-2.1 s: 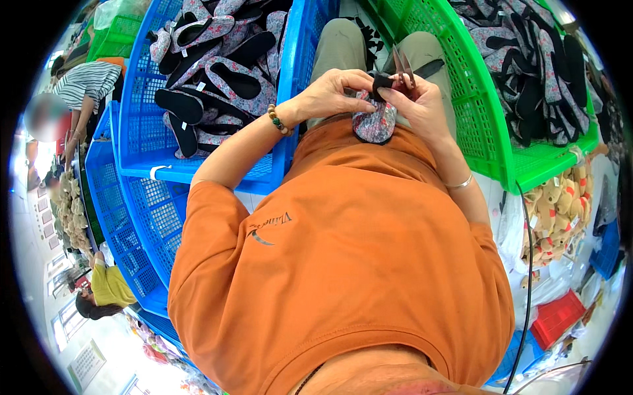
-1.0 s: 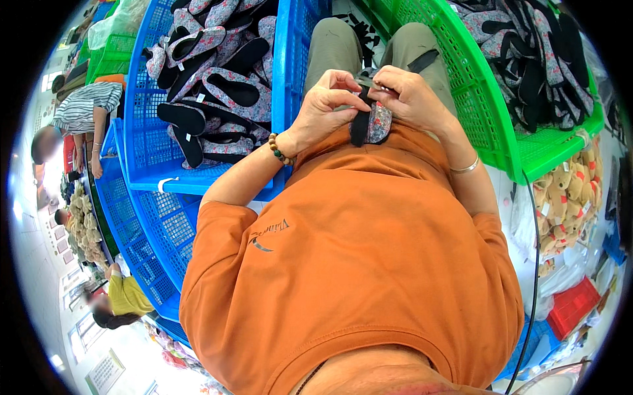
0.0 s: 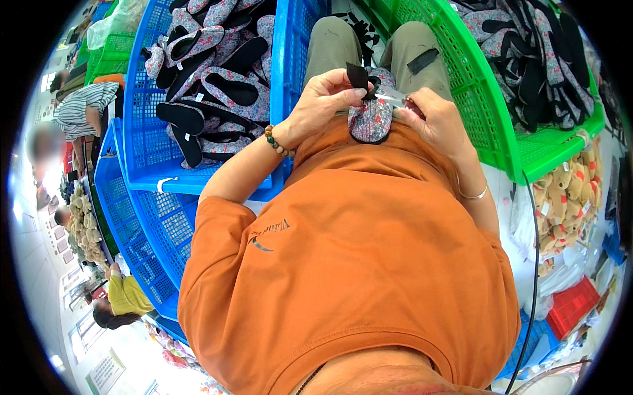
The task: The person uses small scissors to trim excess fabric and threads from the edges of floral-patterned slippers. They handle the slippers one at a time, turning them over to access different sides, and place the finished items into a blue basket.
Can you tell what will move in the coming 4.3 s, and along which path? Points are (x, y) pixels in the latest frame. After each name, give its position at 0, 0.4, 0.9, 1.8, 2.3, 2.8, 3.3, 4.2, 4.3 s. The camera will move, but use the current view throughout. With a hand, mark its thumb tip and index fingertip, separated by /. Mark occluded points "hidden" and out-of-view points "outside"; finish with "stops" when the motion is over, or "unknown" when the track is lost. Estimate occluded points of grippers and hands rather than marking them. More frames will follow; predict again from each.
floral slipper with black lining: (372, 109) (371, 109) (369, 112) (373, 107) (372, 97) (371, 94) (370, 85) (360, 55) (367, 60)
small metal scissors: (400, 100) (391, 105) (393, 103) (407, 94) (404, 101) (393, 94) (404, 92) (444, 73) (446, 66)
black fabric strip: (357, 77) (373, 79) (380, 78) (306, 46) (306, 46) (306, 46) (306, 46) hidden hidden
left hand: (361, 95)/(369, 87) (368, 91)/(377, 89) (375, 88)/(374, 91) (367, 116)/(368, 101) (358, 119)/(367, 109) (365, 122)/(376, 105) (370, 118)/(377, 101) (373, 86)/(380, 68) (359, 75)/(368, 55)
right hand: (398, 111)/(413, 105) (390, 113)/(412, 108) (391, 107)/(416, 107) (403, 106)/(416, 103) (384, 108)/(387, 103) (383, 106)/(391, 98) (394, 105)/(401, 103) (419, 86)/(421, 69) (423, 82)/(422, 67)

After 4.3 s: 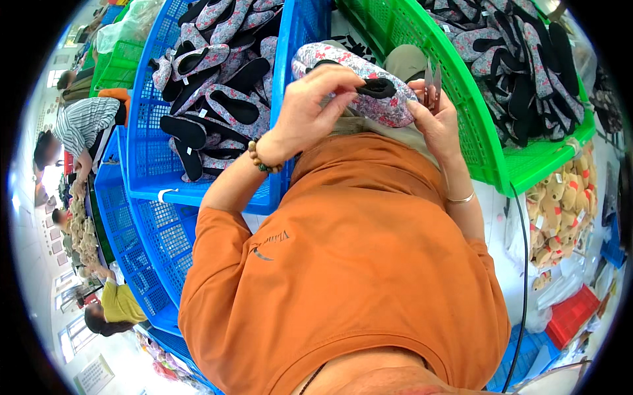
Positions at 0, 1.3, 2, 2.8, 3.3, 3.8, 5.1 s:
floral slipper with black lining: (360, 84) (360, 77) (330, 113) (331, 117) (333, 119) (301, 132) (284, 167)
small metal scissors: (432, 87) (462, 51) (393, 54) (398, 68) (396, 63) (383, 68) (349, 103)
left hand: (351, 98)/(359, 79) (381, 51)/(405, 45) (355, 76)/(358, 74) (370, 75)/(373, 77) (359, 87)/(368, 75) (338, 95)/(349, 89) (319, 114)/(324, 112)
right hand: (410, 103)/(410, 89) (427, 58)/(438, 44) (380, 84)/(375, 63) (380, 64)/(384, 61) (382, 82)/(382, 67) (368, 94)/(367, 90) (347, 115)/(370, 108)

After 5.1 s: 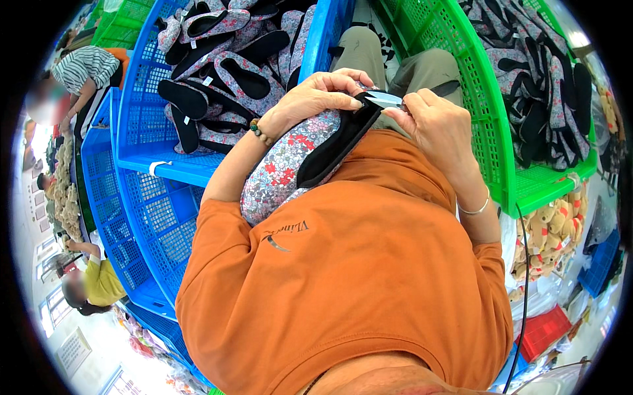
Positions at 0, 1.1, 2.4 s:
floral slipper with black lining: (307, 156) (320, 149) (336, 138)
small metal scissors: (393, 102) (398, 105) (413, 69)
right hand: (389, 114)/(413, 112) (388, 120)/(405, 101) (398, 92)/(399, 75)

